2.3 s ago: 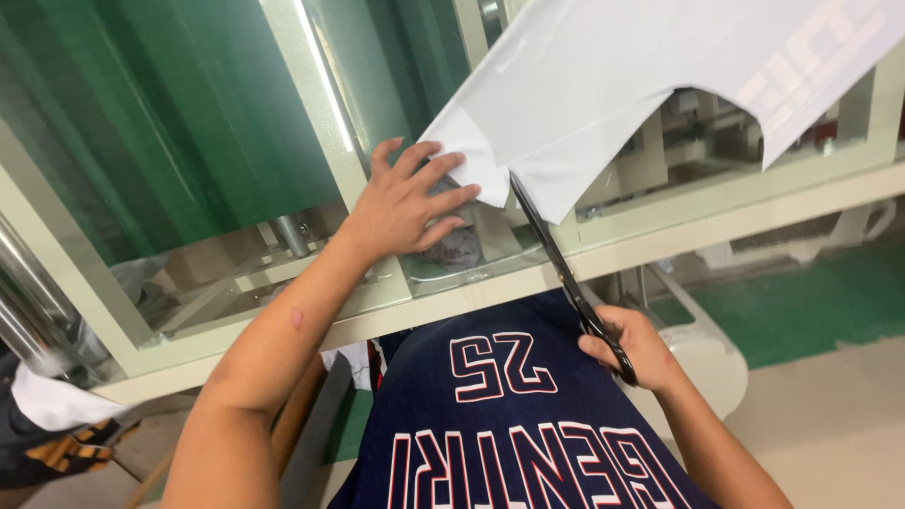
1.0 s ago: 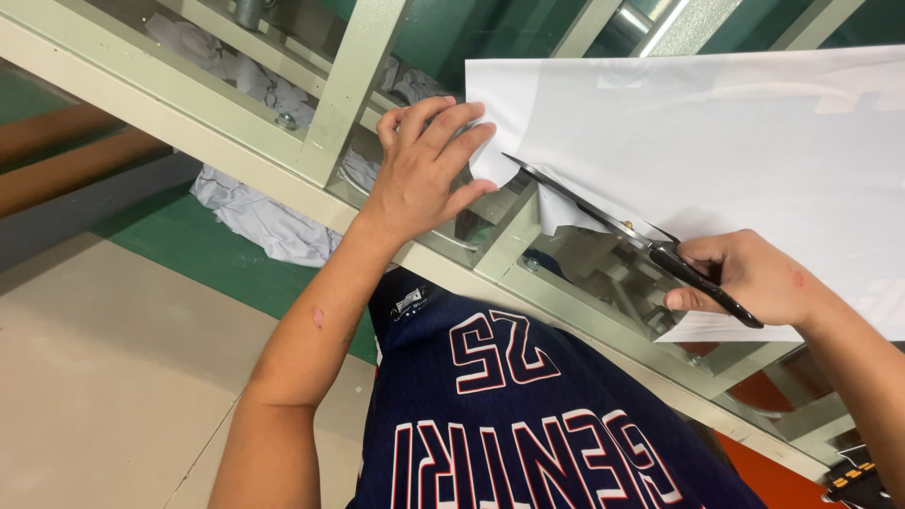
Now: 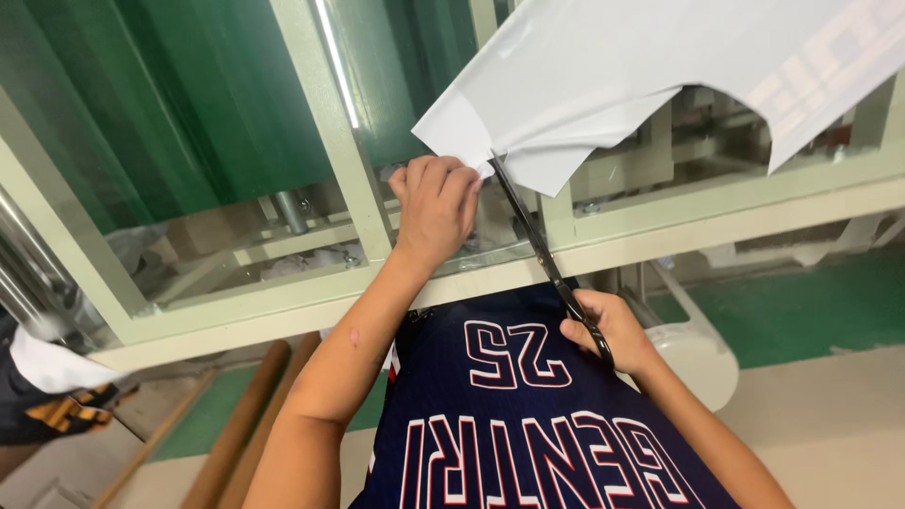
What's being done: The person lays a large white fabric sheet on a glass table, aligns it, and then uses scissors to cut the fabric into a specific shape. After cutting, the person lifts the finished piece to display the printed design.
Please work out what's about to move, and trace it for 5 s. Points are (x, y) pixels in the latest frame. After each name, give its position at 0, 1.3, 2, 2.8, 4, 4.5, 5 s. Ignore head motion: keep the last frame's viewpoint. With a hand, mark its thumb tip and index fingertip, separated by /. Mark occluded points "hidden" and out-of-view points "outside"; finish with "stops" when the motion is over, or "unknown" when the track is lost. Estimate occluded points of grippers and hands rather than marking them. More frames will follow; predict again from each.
black tailor scissors: (552, 269) (513, 272) (541, 262) (566, 227) (555, 200) (596, 198) (695, 248)
white jersey panel printed HAYAGAN 4: (679, 49) (624, 88) (632, 72) (675, 38) (678, 14) outside outside
small white fabric scrap: hidden hidden hidden hidden (451, 147) (454, 198) hidden
left hand: (476, 185)/(474, 178) (480, 191)/(476, 181) (476, 184)/(475, 161) (478, 187)/(477, 165) (472, 191)/(471, 167) (443, 228)/(442, 217) (471, 209)/(477, 184)
right hand: (560, 326)/(578, 329) (501, 316)/(511, 319) (536, 314)/(564, 326) (574, 280)/(605, 285) (570, 254)/(600, 255) (610, 276)/(643, 263) (639, 278)/(654, 298)

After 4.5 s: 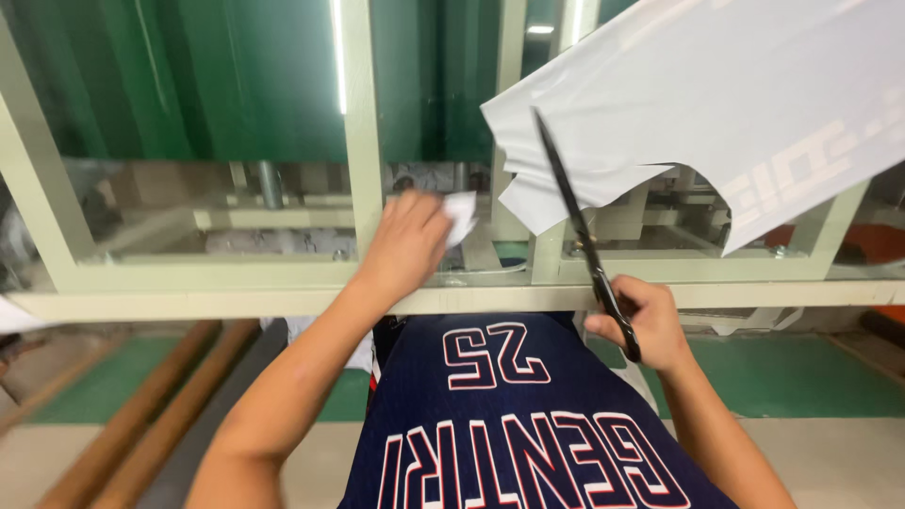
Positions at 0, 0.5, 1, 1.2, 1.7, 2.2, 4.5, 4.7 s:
black tailor scissors: (588, 247) (652, 303) (831, 271) (882, 243) (851, 262) stops
white jersey panel printed HAYAGAN 4: (735, 99) (807, 69) (799, 36) (773, 32) (593, 66) (657, 83) hidden outside
left hand: (440, 241)/(442, 230) (472, 229)/(484, 207) (580, 154)/(582, 149) (517, 142)/(524, 134) (587, 158)/(597, 126) (730, 205)/(742, 177) unknown
right hand: (586, 321)/(615, 315) (606, 328)/(614, 349) (786, 281)/(794, 301) (829, 256)/(850, 278) (785, 142)/(827, 131) (767, 192)/(761, 185) unknown

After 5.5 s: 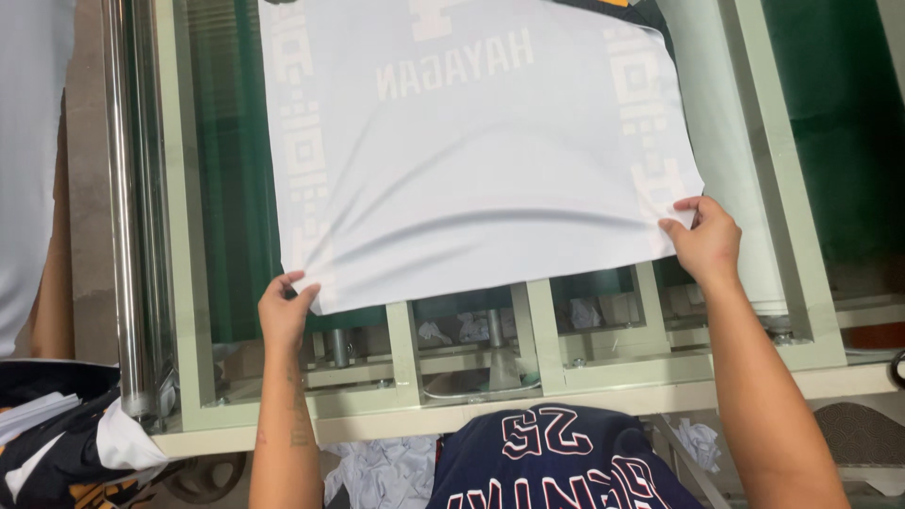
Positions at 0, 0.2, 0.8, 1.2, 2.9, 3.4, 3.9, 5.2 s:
white jersey panel printed HAYAGAN 4: (474, 120) (470, 169) (475, 207) (475, 219) hidden hidden (483, 232) (459, 214)
left hand: (319, 283)/(304, 271) (315, 341)/(300, 329) (382, 392)/(363, 368) (379, 427)/(369, 398) unknown
right hand: (662, 223)/(677, 210) (665, 284)/(679, 266) (617, 344)/(630, 325) (621, 379)/(630, 355) unknown

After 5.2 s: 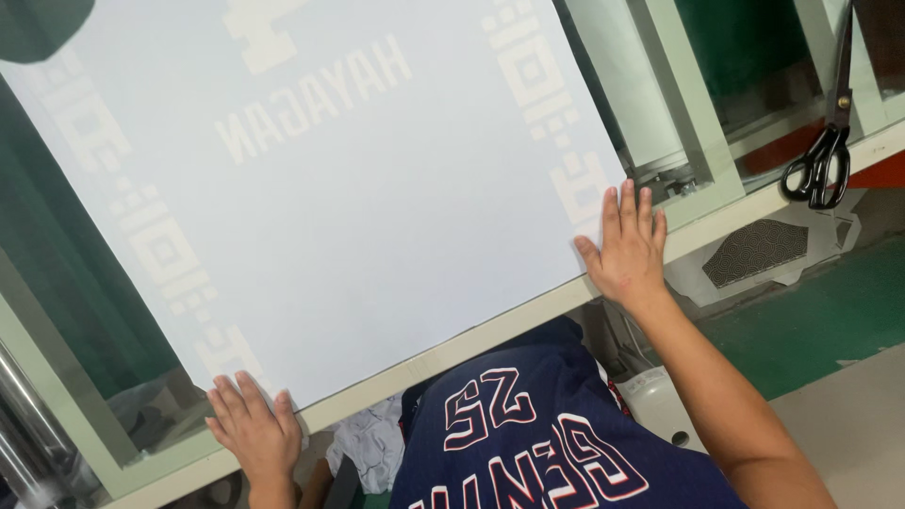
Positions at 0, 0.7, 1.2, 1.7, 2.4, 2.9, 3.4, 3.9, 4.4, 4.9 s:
white jersey panel printed HAYAGAN 4: (332, 156) (327, 110) stops
crumpled white and black fabric panel: outside outside outside (202, 391) (405, 216) (405, 198) (411, 204) (431, 206) (437, 207) (429, 237)
left hand: (283, 391)/(239, 372) (281, 434)/(238, 425) (113, 489)/outside unknown
right hand: (578, 237)/(618, 187) (537, 273)/(546, 237) (376, 367)/(374, 354) (380, 370)/(380, 342) (468, 299)/(462, 265) (477, 248)/(470, 244) (496, 242)/(493, 241) (502, 215)/(523, 189) (483, 288)/(492, 290) (493, 305)/(500, 295)

